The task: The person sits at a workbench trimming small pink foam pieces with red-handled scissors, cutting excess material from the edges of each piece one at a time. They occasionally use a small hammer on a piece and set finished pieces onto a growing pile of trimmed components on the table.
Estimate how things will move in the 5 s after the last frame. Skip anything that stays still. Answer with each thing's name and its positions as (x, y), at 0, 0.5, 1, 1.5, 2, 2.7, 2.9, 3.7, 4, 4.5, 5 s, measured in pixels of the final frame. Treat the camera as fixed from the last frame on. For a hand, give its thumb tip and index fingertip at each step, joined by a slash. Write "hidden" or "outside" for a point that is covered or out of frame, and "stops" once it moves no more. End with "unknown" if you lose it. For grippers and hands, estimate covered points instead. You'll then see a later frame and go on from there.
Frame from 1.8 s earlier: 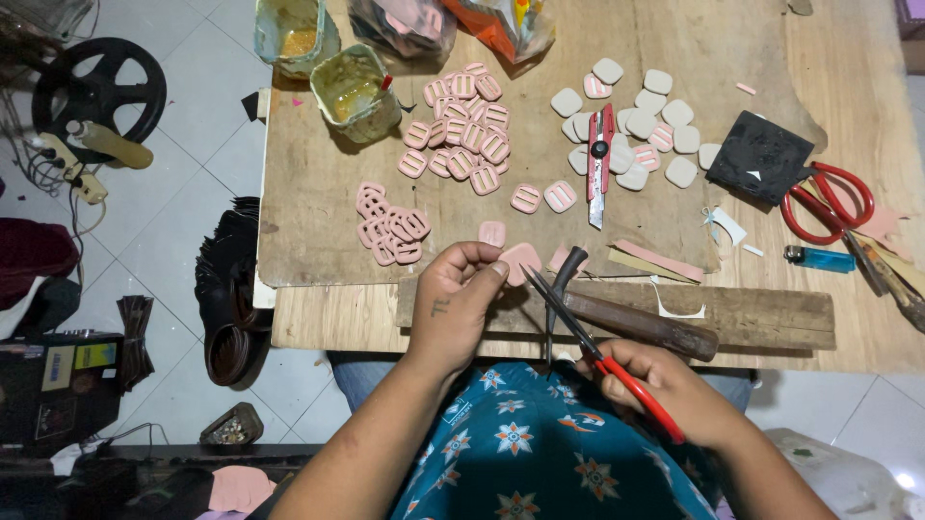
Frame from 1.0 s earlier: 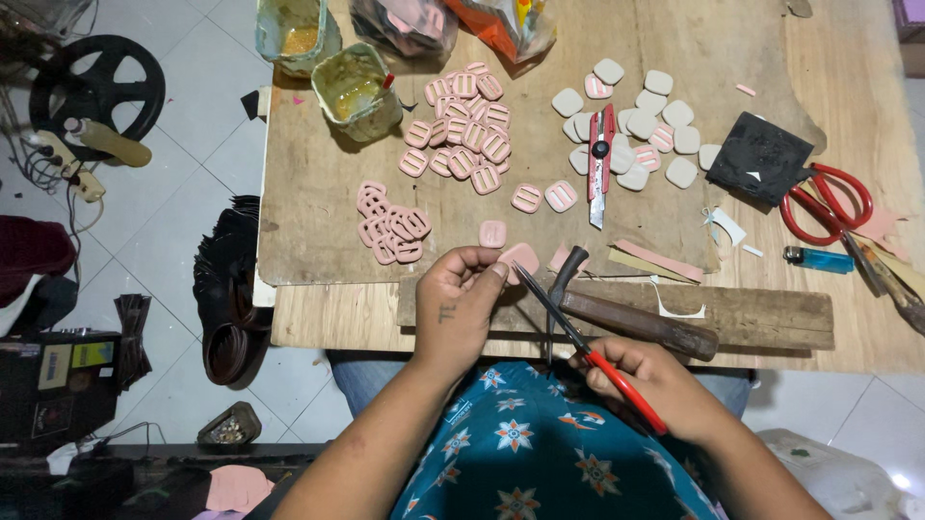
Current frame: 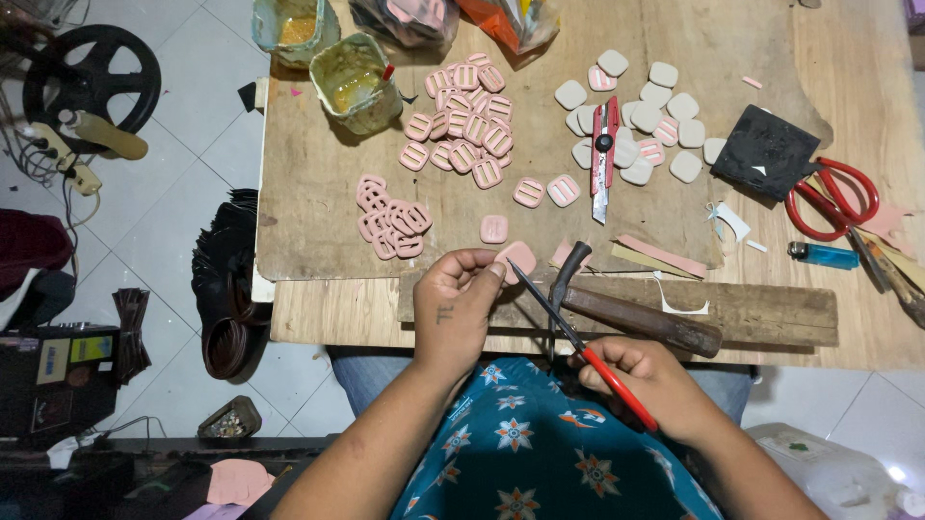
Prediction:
red-handled scissors with black blades: (581, 347) (585, 347) (582, 345) (572, 339) (568, 339) (578, 345) (575, 344) (581, 343) (585, 344) (585, 344) (600, 359)
pink covered buckle piece: (515, 260) (501, 256) (504, 259) (506, 263) (503, 266) (495, 257) (505, 257) (509, 269) (509, 270) (510, 273) (514, 262)
left hand: (498, 266)/(501, 261) (495, 268)/(492, 238) (498, 269)/(500, 247) (499, 268)/(501, 254) (496, 267)/(499, 257) (488, 262)/(489, 242) (495, 264)/(500, 257) (491, 261)/(502, 273) (487, 262)/(498, 272) (487, 265)/(503, 277) (492, 260)/(502, 257)
right hand: (584, 378)/(584, 381) (586, 383)/(585, 370) (575, 383)/(580, 368) (573, 380)/(577, 352) (574, 380)/(576, 354) (573, 393)/(581, 356) (577, 390)/(572, 357) (586, 386)/(602, 338) (588, 388)/(601, 345) (591, 382)/(605, 347) (601, 395)/(594, 372)

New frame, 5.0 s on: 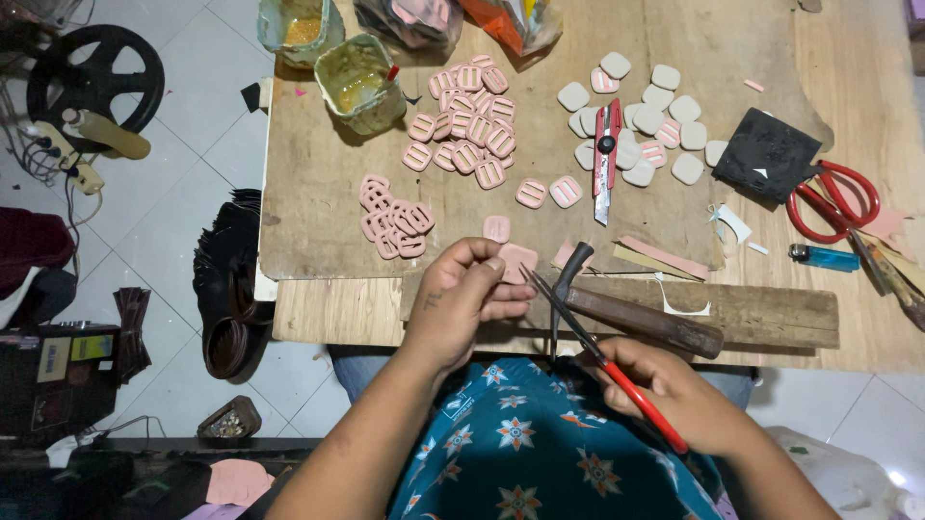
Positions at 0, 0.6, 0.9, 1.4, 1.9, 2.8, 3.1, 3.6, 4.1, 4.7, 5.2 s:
left hand: (494, 261)/(504, 258) (497, 266)/(510, 270) (498, 267)/(510, 273) (499, 269)/(506, 257) (498, 264)/(511, 266) (500, 264)/(509, 270) (500, 264)/(509, 270) (496, 267)/(502, 269) (501, 271)/(509, 261) (496, 263)/(511, 280) (494, 264)/(510, 281)
right hand: (601, 396)/(594, 373) (602, 385)/(587, 373) (600, 384)/(584, 369) (597, 389)/(593, 379) (599, 388)/(586, 375) (591, 385)/(581, 377) (592, 385)/(587, 382) (588, 389)/(596, 389) (593, 391)/(588, 377) (594, 390)/(596, 382) (590, 389)/(609, 392)

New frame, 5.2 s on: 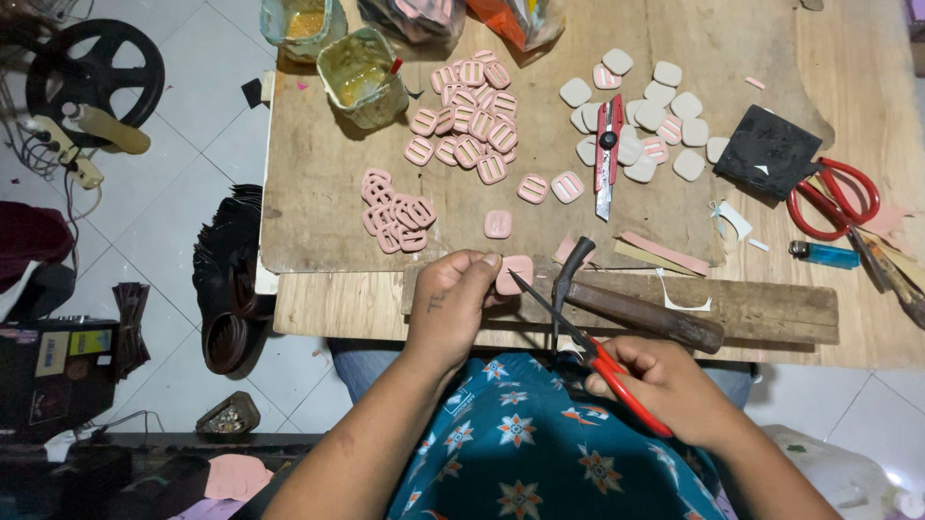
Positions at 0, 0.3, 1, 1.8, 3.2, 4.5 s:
red-handled scissors with black blades: (591, 350) (609, 340) (686, 250) stops
small wooden-handled hammer: (620, 306) (620, 306) (620, 306) (618, 328) (621, 342) (618, 377)
pink covered buckle piece: (513, 274) (499, 263) (503, 275) (514, 273) (525, 281) (557, 323)
left hand: (495, 259)/(511, 276) (481, 251)/(495, 259) (497, 280)/(503, 265) (500, 280)/(502, 268) (515, 299)/(512, 292) (535, 318)/(541, 314)
right hand: (590, 384)/(609, 387) (613, 367)/(642, 348) (684, 273)/(704, 263) (610, 350)/(611, 308) (585, 343)/(588, 316) (568, 380)/(580, 351)

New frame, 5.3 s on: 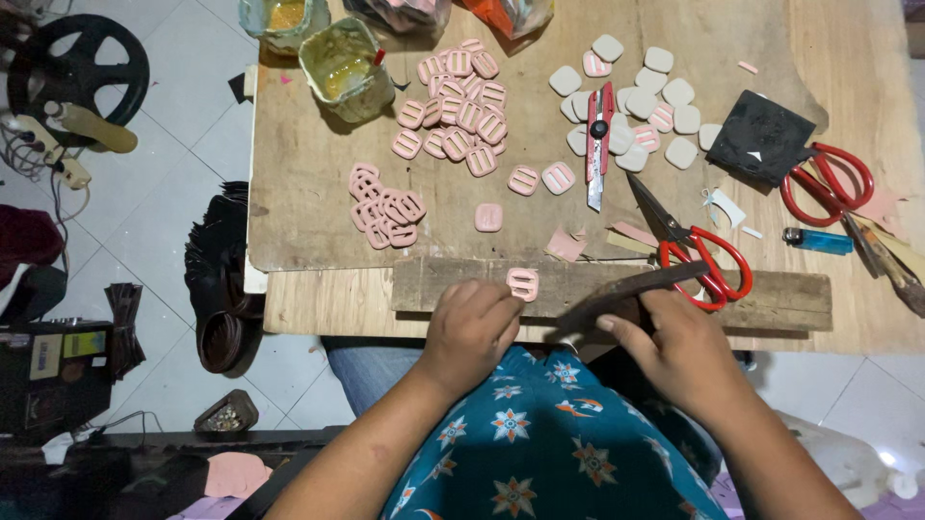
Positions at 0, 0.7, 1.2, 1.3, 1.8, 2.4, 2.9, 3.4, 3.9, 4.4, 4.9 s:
small wooden-handled hammer: (622, 306) (577, 309) (595, 307) (607, 302) (596, 298) (606, 303) (605, 358) (610, 349) (593, 361) (604, 356) (606, 354)
pink covered buckle piece: (522, 283) (525, 281) (529, 286) (528, 287) (529, 287) (513, 266) (531, 280) (543, 296) (540, 292) (537, 296) (535, 308)
left hand: (517, 314)/(520, 301) (507, 307)/(510, 280) (534, 312)/(523, 262) (532, 309)/(524, 262) (526, 308)/(520, 253) (505, 266)/(513, 256) (521, 282)/(528, 265) (530, 295)/(542, 280) (528, 290)/(541, 274) (526, 305)/(541, 281) (533, 313)/(544, 303)
right hand: (608, 325)/(628, 310) (553, 325)/(547, 289) (579, 317)/(574, 300) (591, 312)/(592, 290) (576, 308)/(575, 277) (611, 327)/(627, 286) (587, 344)/(562, 294) (577, 350)/(569, 302) (570, 358)/(554, 304) (570, 355)/(565, 310) (568, 349)/(564, 315)

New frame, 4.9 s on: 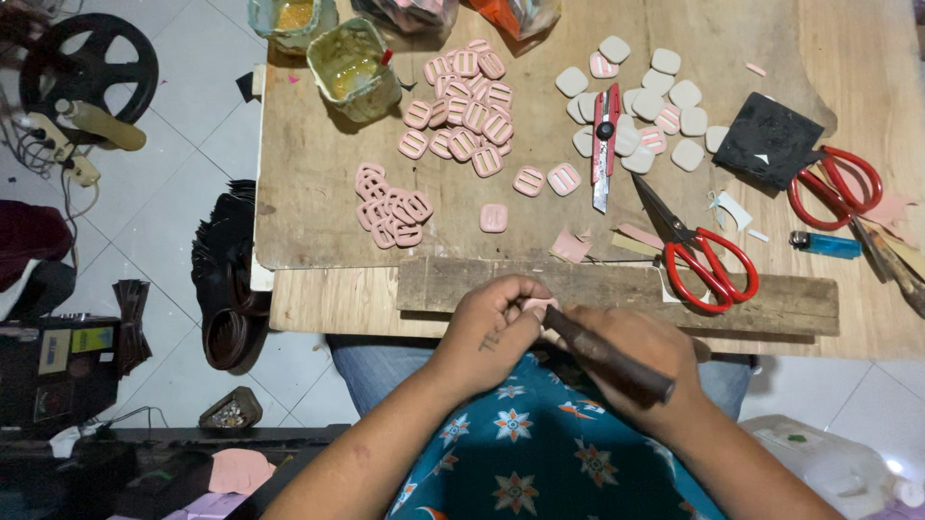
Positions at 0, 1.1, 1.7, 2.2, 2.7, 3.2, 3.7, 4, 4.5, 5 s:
small wooden-handled hammer: (610, 355) (593, 366) (611, 303) (581, 321) (567, 322) (580, 314) (575, 318) (566, 307) (559, 299) (596, 312)
pink covered buckle piece: (539, 309) (548, 310) (531, 289) (531, 291) (530, 291) (531, 291) (532, 291) (528, 290) (521, 293) (533, 291)
left hand: (538, 314)/(548, 304) (528, 313)/(549, 295) (515, 312)/(518, 298) (518, 311)/(515, 305) (514, 313)/(516, 305) (530, 315)/(518, 308) (528, 317)/(516, 310) (526, 316)/(514, 312) (527, 315)/(515, 311) (529, 313)/(522, 297)
right hand: (572, 350)/(569, 316) (565, 362)/(567, 334) (596, 321)/(598, 298) (569, 340)/(563, 307) (566, 342)/(550, 306) (568, 330)/(565, 295) (562, 332)/(553, 298) (554, 322)/(546, 294) (545, 307)/(537, 276) (592, 304)/(597, 265)

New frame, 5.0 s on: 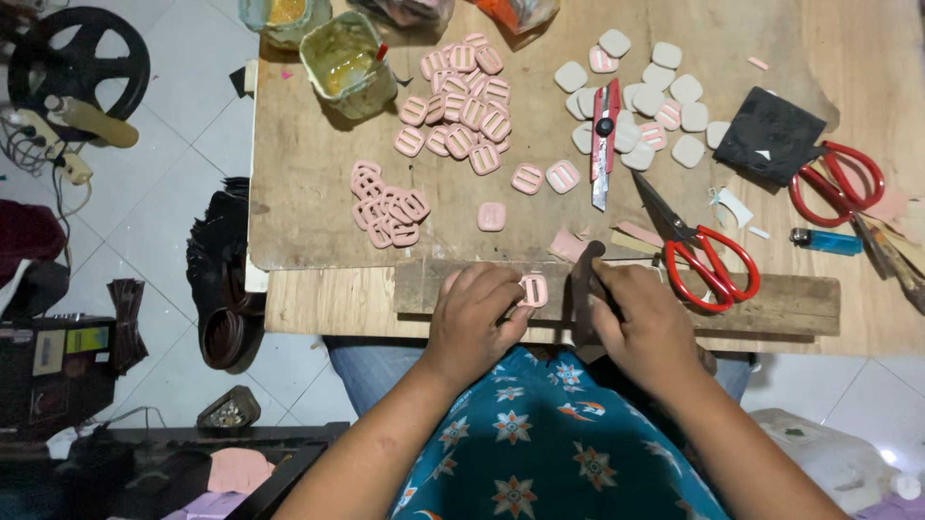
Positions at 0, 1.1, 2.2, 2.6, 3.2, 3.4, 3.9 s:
pink covered buckle piece: (532, 290) (523, 264) (509, 263) (505, 232) (497, 226) (497, 227) (390, 210)
left hand: (528, 312)/(521, 296) (513, 276)/(514, 257) (492, 264)/(502, 247) (493, 238)/(492, 217) (483, 240)/(483, 215) (484, 240)/(481, 214) (386, 219)/(380, 202)
right hand: (591, 303)/(597, 264) (573, 306)/(586, 273) (567, 307)/(578, 275) stops

